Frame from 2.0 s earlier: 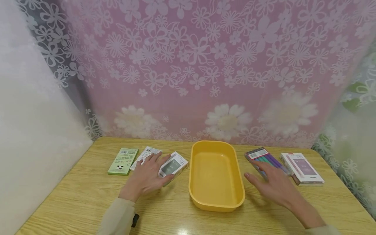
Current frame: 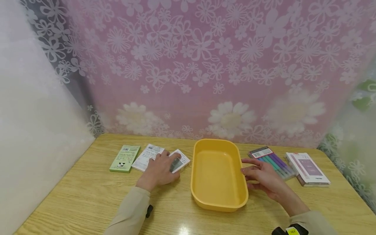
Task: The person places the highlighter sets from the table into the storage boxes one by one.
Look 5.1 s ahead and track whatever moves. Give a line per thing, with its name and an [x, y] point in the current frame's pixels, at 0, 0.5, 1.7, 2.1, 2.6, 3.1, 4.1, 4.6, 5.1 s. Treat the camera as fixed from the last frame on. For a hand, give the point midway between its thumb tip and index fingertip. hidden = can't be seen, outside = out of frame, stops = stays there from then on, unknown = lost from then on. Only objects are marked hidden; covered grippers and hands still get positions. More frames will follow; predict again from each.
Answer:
white highlighter box with gray-green panel: [173, 165] [172, 159] [197, 163] [204, 164] [212, 168] [217, 173] [217, 183] [218, 184] [218, 186]
left hand: [184, 164] [184, 159] [205, 167] [213, 170] [220, 174] [225, 178] [228, 187] [228, 189] [228, 191]

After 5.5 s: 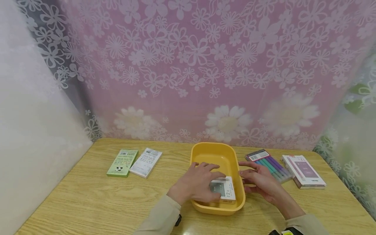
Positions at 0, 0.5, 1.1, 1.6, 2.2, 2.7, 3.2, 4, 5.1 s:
left hand: [227, 184] [223, 173] [211, 167] [197, 164] [186, 162] [176, 158] [168, 156] [166, 159] [166, 164]

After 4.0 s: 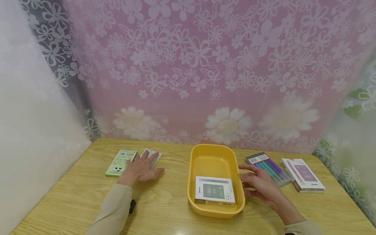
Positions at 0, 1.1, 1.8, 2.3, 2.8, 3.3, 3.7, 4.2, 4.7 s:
small white highlighter box with printed text: [147, 162] [148, 164] [157, 162] [165, 156] [175, 153] [186, 151] [192, 152] [200, 154] [208, 158]
left hand: [165, 160] [165, 165] [169, 162] [176, 160] [186, 157] [196, 157] [202, 158] [210, 160] [219, 164]

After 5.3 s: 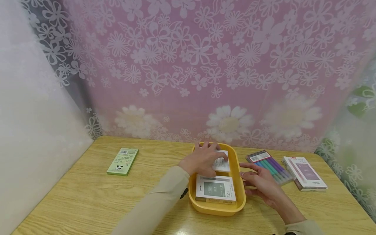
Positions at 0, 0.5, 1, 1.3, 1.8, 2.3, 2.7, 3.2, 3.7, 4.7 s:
left hand: [225, 166] [225, 168] [225, 171] [224, 170] [224, 168] [224, 162] [221, 161] [215, 161] [208, 160] [187, 156]

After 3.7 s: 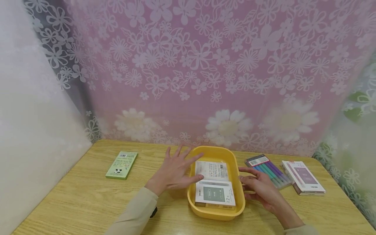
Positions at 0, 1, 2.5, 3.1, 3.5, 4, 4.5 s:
light green highlighter box with panda: [122, 165] [122, 165] [122, 165] [122, 165] [123, 162] [128, 161] [131, 159]
left hand: [207, 163] [187, 159] [153, 156] [143, 160] [138, 160] [141, 162] [145, 160]

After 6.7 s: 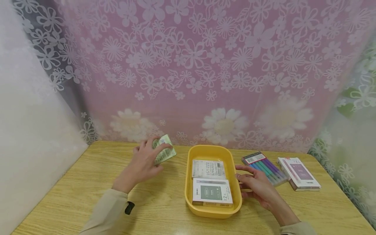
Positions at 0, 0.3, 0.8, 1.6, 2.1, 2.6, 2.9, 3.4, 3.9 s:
light green highlighter box with panda: [160, 151] [165, 150] [175, 150] [194, 151] [203, 158] [211, 164] [211, 167] stops
left hand: [170, 155] [175, 155] [186, 155] [205, 158] [215, 164] [222, 170] [222, 172] [222, 174] [218, 171]

